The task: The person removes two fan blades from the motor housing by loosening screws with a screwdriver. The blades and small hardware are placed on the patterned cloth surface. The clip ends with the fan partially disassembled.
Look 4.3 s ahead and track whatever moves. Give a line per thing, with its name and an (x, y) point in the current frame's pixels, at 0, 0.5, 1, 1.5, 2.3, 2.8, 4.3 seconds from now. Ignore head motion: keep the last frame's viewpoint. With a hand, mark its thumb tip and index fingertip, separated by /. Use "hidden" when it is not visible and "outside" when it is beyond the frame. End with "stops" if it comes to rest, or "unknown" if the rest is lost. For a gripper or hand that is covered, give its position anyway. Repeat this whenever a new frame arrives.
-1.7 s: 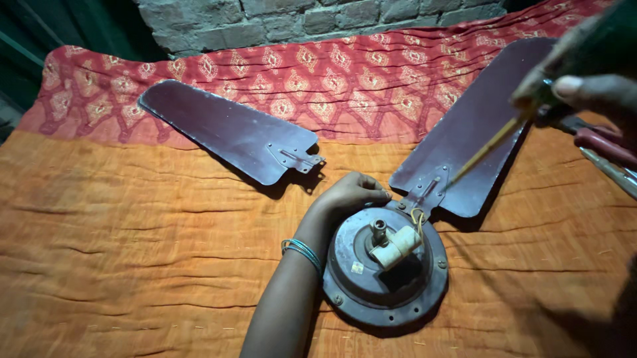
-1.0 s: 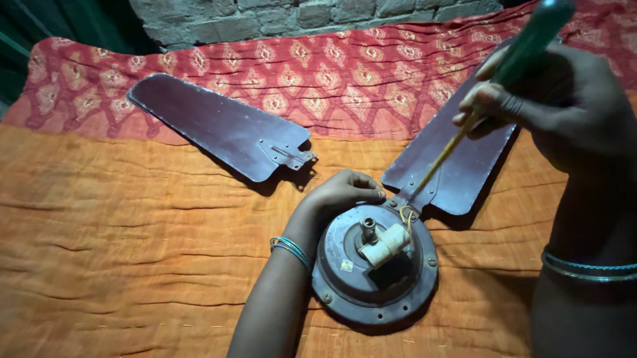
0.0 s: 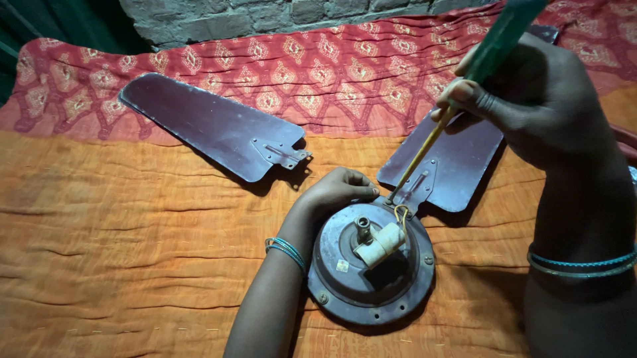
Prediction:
green-handled screwdriver with yellow shaft: (455, 107) (455, 108) (455, 109) (454, 111) (448, 90) (419, 95) (419, 119)
left hand: (375, 193)/(376, 196) (375, 194)/(376, 197) (375, 193)/(376, 197) (375, 193)/(376, 196) (383, 189)/(384, 191) (398, 192)/(400, 187) (413, 155)/(410, 147)
right hand: (461, 93)/(461, 82) (461, 97)/(457, 83) (463, 98)/(459, 85) (462, 101)/(457, 85) (453, 59)/(445, 72) (410, 89)/(408, 81) outside/(430, 30)

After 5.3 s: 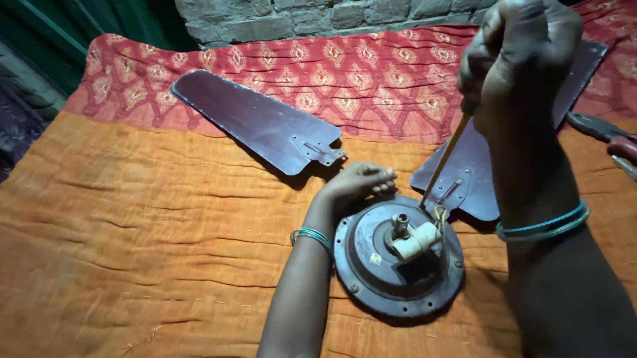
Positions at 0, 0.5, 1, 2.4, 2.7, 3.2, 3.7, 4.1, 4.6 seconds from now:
green-handled screwdriver with yellow shaft: (468, 111) (466, 114) (458, 104) (482, 116) (479, 114) (476, 111) (475, 109) (473, 108) (488, 134)
right hand: outside/(503, 50) outside/(495, 52) outside/(511, 33) outside/(530, 55) outside/(529, 56) outside/(533, 45) outside/(530, 35) outside/(517, 51) (599, 24)/(541, 103)

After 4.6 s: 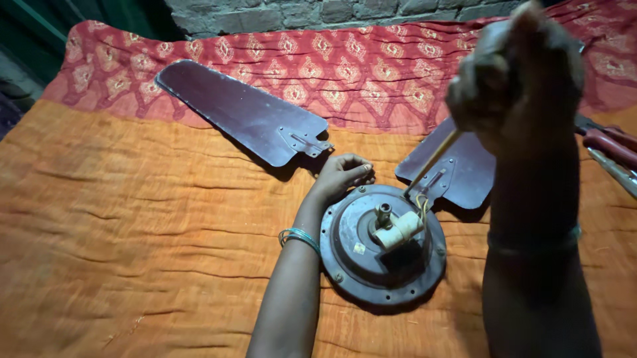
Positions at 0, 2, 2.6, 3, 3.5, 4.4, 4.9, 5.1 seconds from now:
green-handled screwdriver with yellow shaft: (464, 124) (492, 134) (489, 136) (488, 142) (490, 141) (495, 143) (491, 139) (466, 116)
right hand: (564, 18)/(513, 95) (619, 54)/(545, 104) (607, 62)/(538, 114) (597, 73)/(533, 129) (602, 69)/(534, 118) (592, 79)/(546, 124) (589, 63)/(543, 118) (541, 27)/(499, 75)

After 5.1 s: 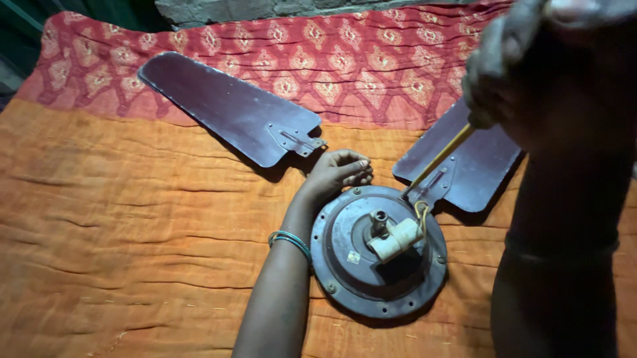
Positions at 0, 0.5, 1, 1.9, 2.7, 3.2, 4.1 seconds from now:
green-handled screwdriver with yellow shaft: (478, 119) (404, 101) (396, 108) (404, 132) (630, 204) (614, 229) (587, 270)
round fan motor housing: (378, 252) (378, 252) (378, 252) (378, 252) (388, 261) stops
maroon fan blade: (473, 149) (473, 149) (473, 149) (473, 149) (473, 149) (473, 149) (456, 113)
left hand: (363, 163)/(366, 164) (363, 165)/(367, 165) (368, 169)/(371, 169) (374, 179)/(377, 178) (409, 203)/(403, 196) (403, 200)/(406, 198) (391, 183)/(386, 189)
right hand: (577, 8)/(520, 69) outside/(420, 24) outside/(397, 35) (414, 11)/(412, 90) (584, 114)/(593, 137) (561, 129)/(573, 141) (473, 131)/(486, 145)

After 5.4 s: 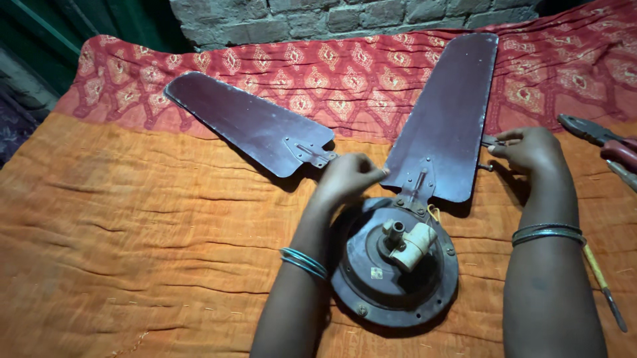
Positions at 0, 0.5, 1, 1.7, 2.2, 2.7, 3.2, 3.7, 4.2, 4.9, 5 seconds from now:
round fan motor housing: (394, 263) (392, 263) (387, 266) (382, 266) stops
maroon fan blade: (448, 119) (445, 121) (393, 98) (365, 111) stops
bunch of small screws and washers: hidden hidden hidden (440, 165) (440, 164) (440, 166) (490, 133) (431, 170) hidden hidden hidden
left hand: (384, 175)/(369, 179) (384, 182)/(365, 192) (381, 203)/(364, 201) (369, 203)/(365, 204) (371, 206)/(344, 209) (370, 208)/(352, 205) stops
right hand: (487, 154)/(497, 142) (475, 144)/(486, 155) (427, 137)/(428, 123) (473, 155)/(475, 153) (450, 172)/(445, 151) (449, 167)/(449, 162) (497, 126)/(489, 129) (435, 166)/(444, 168) (422, 181)/(433, 177) (439, 179)/(442, 178) (446, 174)/(449, 173)

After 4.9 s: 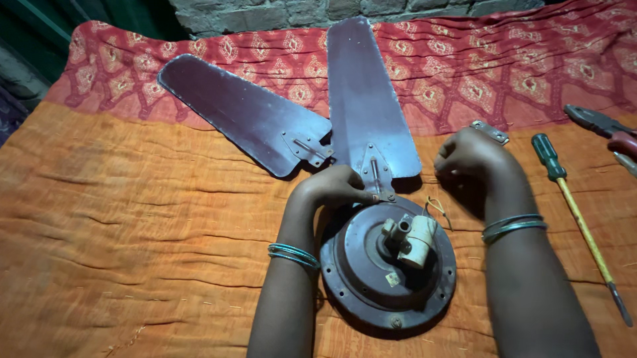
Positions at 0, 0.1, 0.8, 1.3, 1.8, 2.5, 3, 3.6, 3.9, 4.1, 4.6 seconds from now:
bunch of small screws and washers: hidden hidden hidden (512, 129) (526, 125) (547, 119) (549, 146) (551, 183) (552, 204) (552, 204) hidden
left hand: (376, 201)/(354, 201) (376, 201)/(355, 202) (375, 201)/(357, 199) (376, 201)/(358, 199) (377, 201)/(358, 199) (378, 198)/(358, 199) (373, 197)/(355, 199) (374, 197)/(356, 197) (359, 177)/(350, 185) (316, 142)/(316, 150) (283, 146)/(262, 151)
right hand: (445, 171)/(447, 170) (452, 165)/(455, 164) (440, 172)/(447, 166) (517, 111)/(513, 111) (457, 159)/(462, 155) (533, 92)/(540, 105) (534, 202)/(536, 196) (534, 202)/(529, 190) (489, 166)/(496, 156) (435, 171)/(440, 162) (386, 146)/(379, 147)

